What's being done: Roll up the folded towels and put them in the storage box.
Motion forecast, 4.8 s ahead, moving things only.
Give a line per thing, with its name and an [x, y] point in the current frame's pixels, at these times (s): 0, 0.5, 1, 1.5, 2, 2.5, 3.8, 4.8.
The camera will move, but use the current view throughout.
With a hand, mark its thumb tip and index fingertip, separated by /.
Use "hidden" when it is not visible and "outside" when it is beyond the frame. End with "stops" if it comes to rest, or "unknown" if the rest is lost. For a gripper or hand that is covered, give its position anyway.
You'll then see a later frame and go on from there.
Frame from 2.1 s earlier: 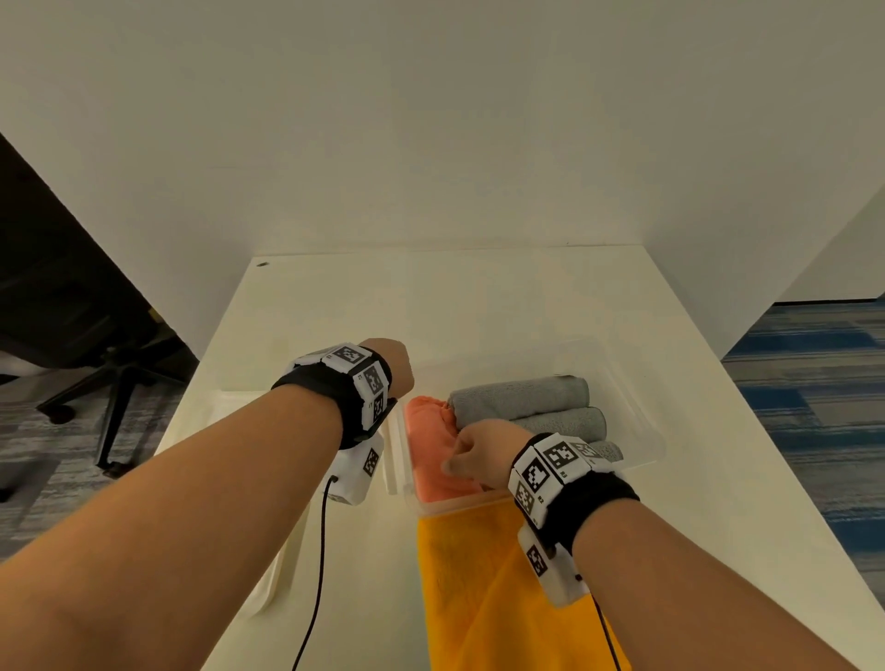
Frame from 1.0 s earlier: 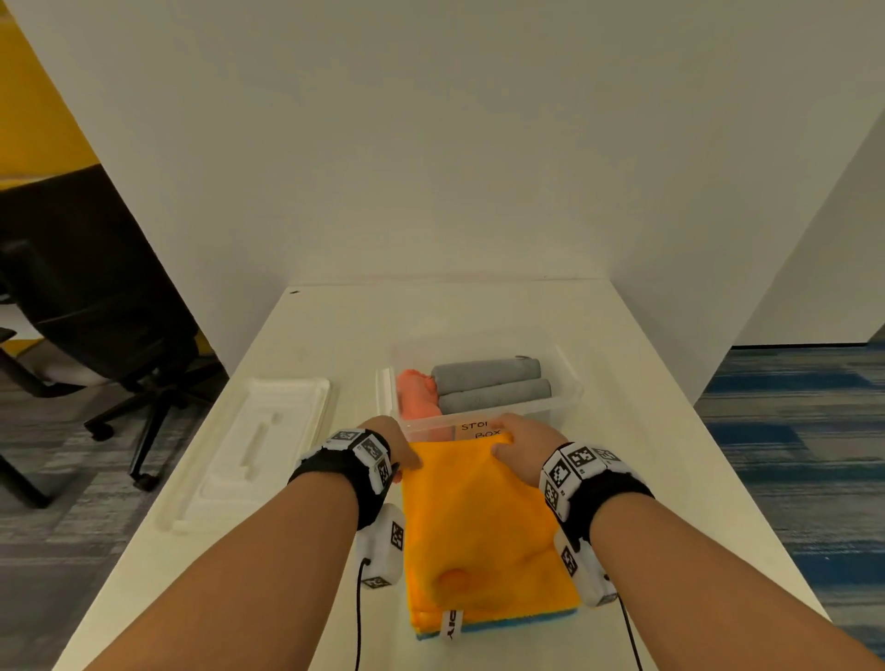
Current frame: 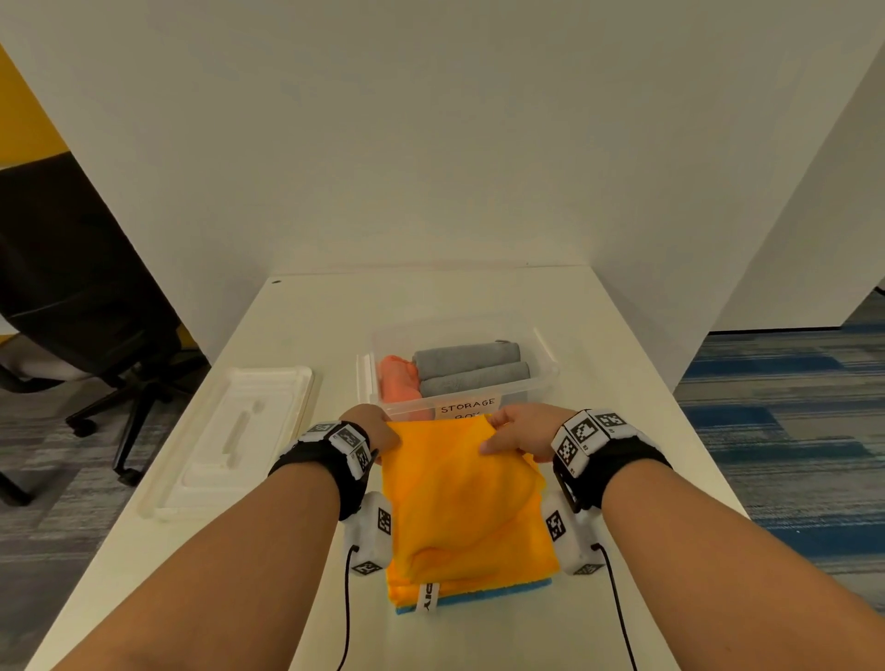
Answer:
yellow towel: [463, 501] [467, 488] [469, 491] [472, 489] [468, 465] [462, 451] [469, 480] [468, 488]
left hand: [389, 438]/[387, 438] [387, 436]/[385, 432] [389, 438]/[387, 435] [416, 433]/[405, 433] [445, 423]/[453, 402] [405, 406]/[407, 407] [394, 441]/[383, 457] [408, 427]/[392, 412]
right hand: [479, 451]/[485, 434] [525, 502]/[550, 491] [538, 526]/[560, 508] [517, 453]/[544, 452] [457, 428]/[466, 403] [493, 386]/[514, 389] [538, 466]/[549, 462] [505, 419]/[503, 406]

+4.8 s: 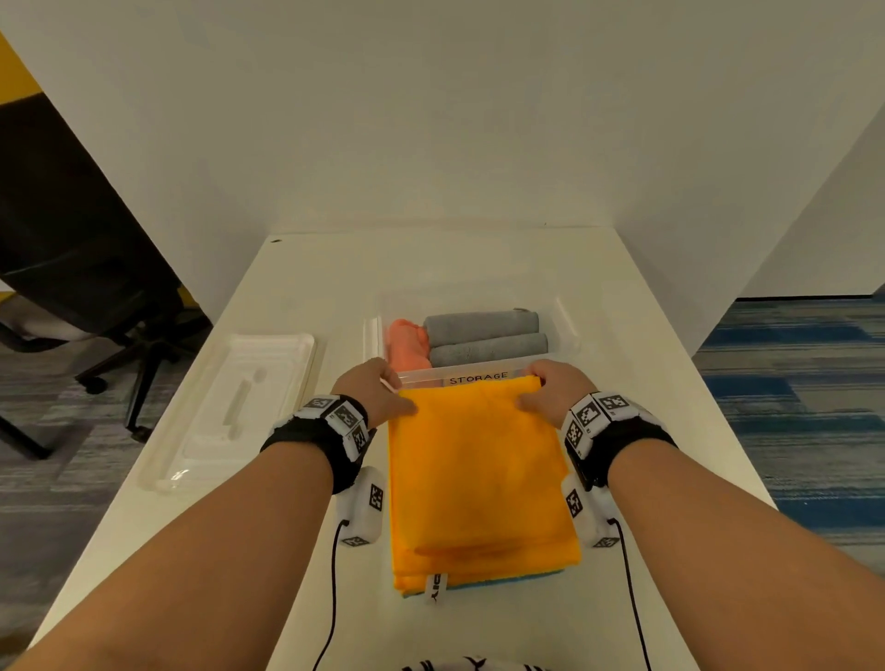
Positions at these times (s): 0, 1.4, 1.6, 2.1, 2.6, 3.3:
yellow towel: [477, 465] [471, 475] [472, 477] [470, 475] [466, 469] [461, 449]
left hand: [415, 406]/[398, 389] [412, 466]/[416, 452] [437, 471]/[418, 464] [435, 477]/[438, 442] [448, 497]/[437, 460] [434, 474]/[443, 437]
right hand: [520, 399]/[517, 384] [516, 432]/[494, 437] [497, 466]/[502, 456] [488, 457]/[483, 434] [488, 454]/[482, 445] [471, 469]/[473, 441]

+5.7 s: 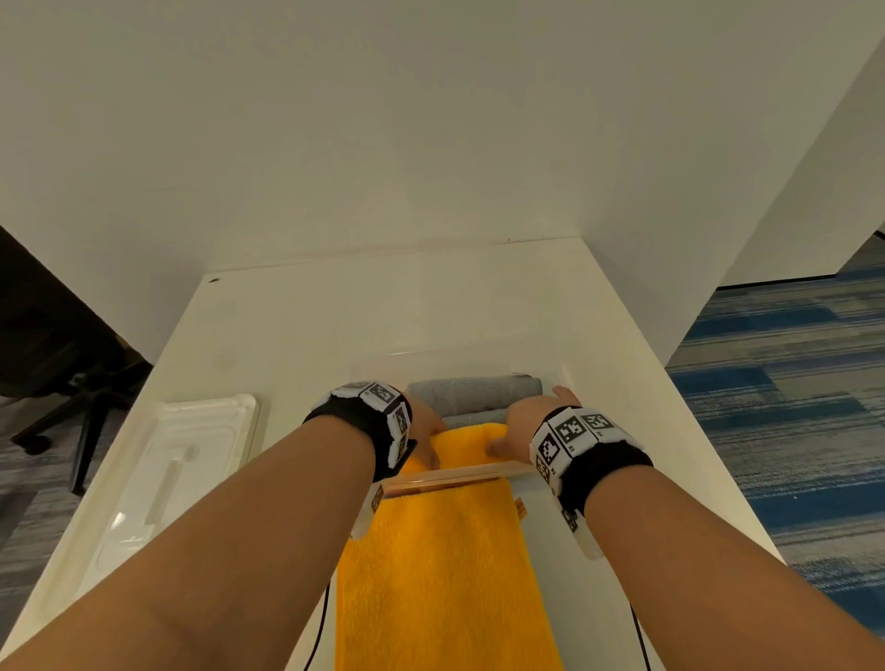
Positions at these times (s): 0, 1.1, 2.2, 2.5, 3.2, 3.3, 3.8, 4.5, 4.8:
yellow towel: [467, 445] [459, 478] stops
yellow towel: [442, 581] [449, 576] [451, 573] [447, 573] [441, 569] [439, 564] [433, 559] stops
left hand: [430, 460]/[432, 428] [381, 494]/[375, 499] [384, 580]/[377, 556] [387, 569]/[381, 534] [392, 622]/[395, 561] [395, 605]/[395, 550] [389, 575]/[385, 536] [396, 600]/[396, 536] [396, 597]/[398, 563]
right hand: [485, 434]/[521, 447] [458, 496]/[460, 479] [466, 556]/[473, 540] [468, 541]/[460, 526] [463, 593]/[466, 551] [463, 582]/[459, 540] [446, 595]/[456, 559] [448, 587]/[440, 542] [433, 604]/[448, 567]

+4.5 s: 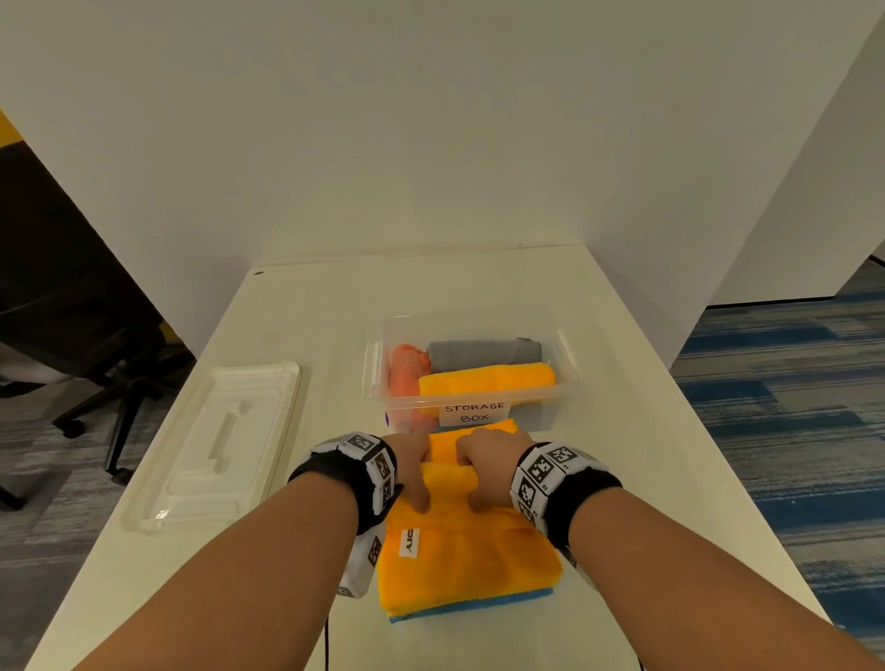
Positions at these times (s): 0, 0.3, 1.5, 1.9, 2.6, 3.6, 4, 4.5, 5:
yellow towel: [451, 487] [451, 491] [478, 368] [486, 345] [484, 372] stops
yellow towel: [473, 564] [473, 564] [473, 564] [473, 564] [473, 564] [473, 564] [473, 564] [473, 564] [463, 535]
left hand: [425, 507]/[424, 464] [424, 508]/[425, 486] [445, 392]/[440, 389] [448, 367]/[448, 356] [450, 396]/[450, 378] [453, 380]/[453, 363] [427, 406]/[418, 415] [408, 435]/[388, 426] [411, 475]/[400, 468]
right hand: [468, 497]/[461, 465] [456, 507]/[468, 480] [501, 378]/[501, 364] [513, 360]/[509, 342] [493, 371]/[501, 378] [500, 364]/[505, 355] [471, 409]/[491, 434] [480, 431]/[484, 414] [480, 456]/[482, 422]

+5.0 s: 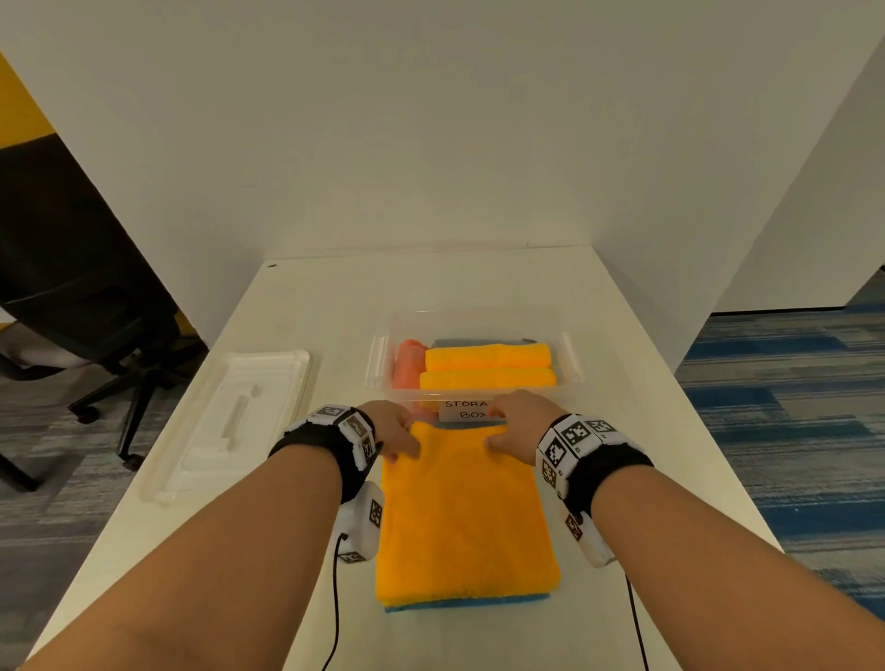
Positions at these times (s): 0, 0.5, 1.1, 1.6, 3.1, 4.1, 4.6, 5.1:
yellow towel: [463, 510] [463, 492] [463, 491] [471, 490] [468, 518] [459, 499] [454, 486] [450, 476]
left hand: [415, 455]/[405, 447] [438, 462]/[449, 432] [399, 441]/[397, 428] [418, 473]/[393, 445] [421, 469]/[410, 464] [421, 487]/[413, 471] [418, 482]/[430, 450] [431, 485]/[425, 448]
right hand: [482, 438]/[485, 407] [461, 446]/[466, 427] [496, 461]/[517, 461] [506, 481]/[535, 465] [480, 474]/[488, 467] [476, 479]/[475, 475] [473, 468]/[471, 448] [466, 473]/[458, 447]

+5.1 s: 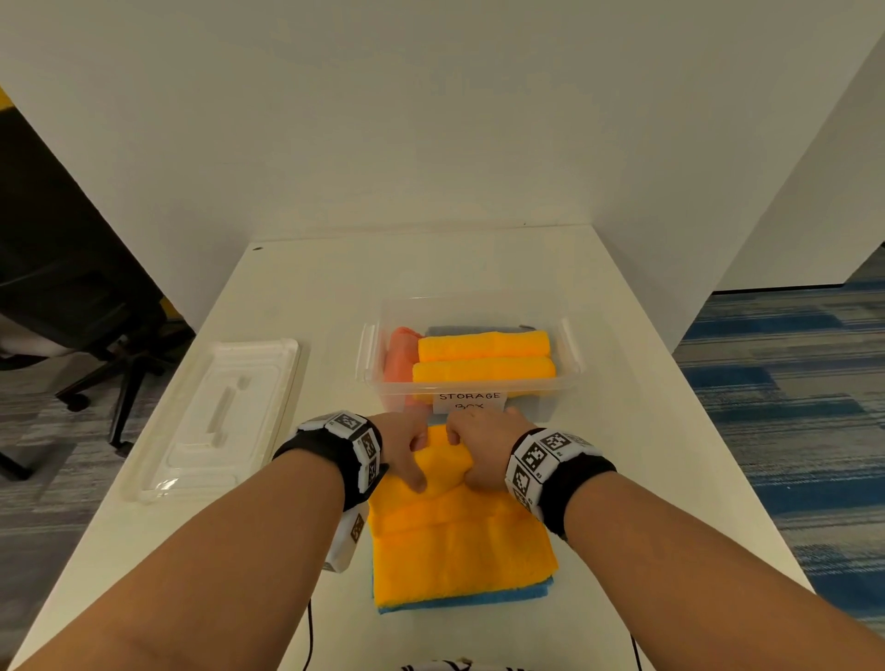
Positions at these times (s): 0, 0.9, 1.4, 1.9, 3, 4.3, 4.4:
yellow towel: [445, 468] [454, 422] [470, 361] [490, 307] [487, 317] stops
left hand: [424, 482]/[418, 444] [426, 439]/[427, 404] [434, 378]/[439, 356] [437, 323]/[443, 307] [441, 328]/[430, 318] [387, 437]/[369, 438] [388, 453]/[364, 452]
right hand: [461, 470]/[452, 442] [473, 433]/[475, 409] [496, 367]/[491, 340] [533, 310]/[515, 292] [535, 328]/[509, 307] [473, 418]/[464, 408] [474, 422]/[467, 412]

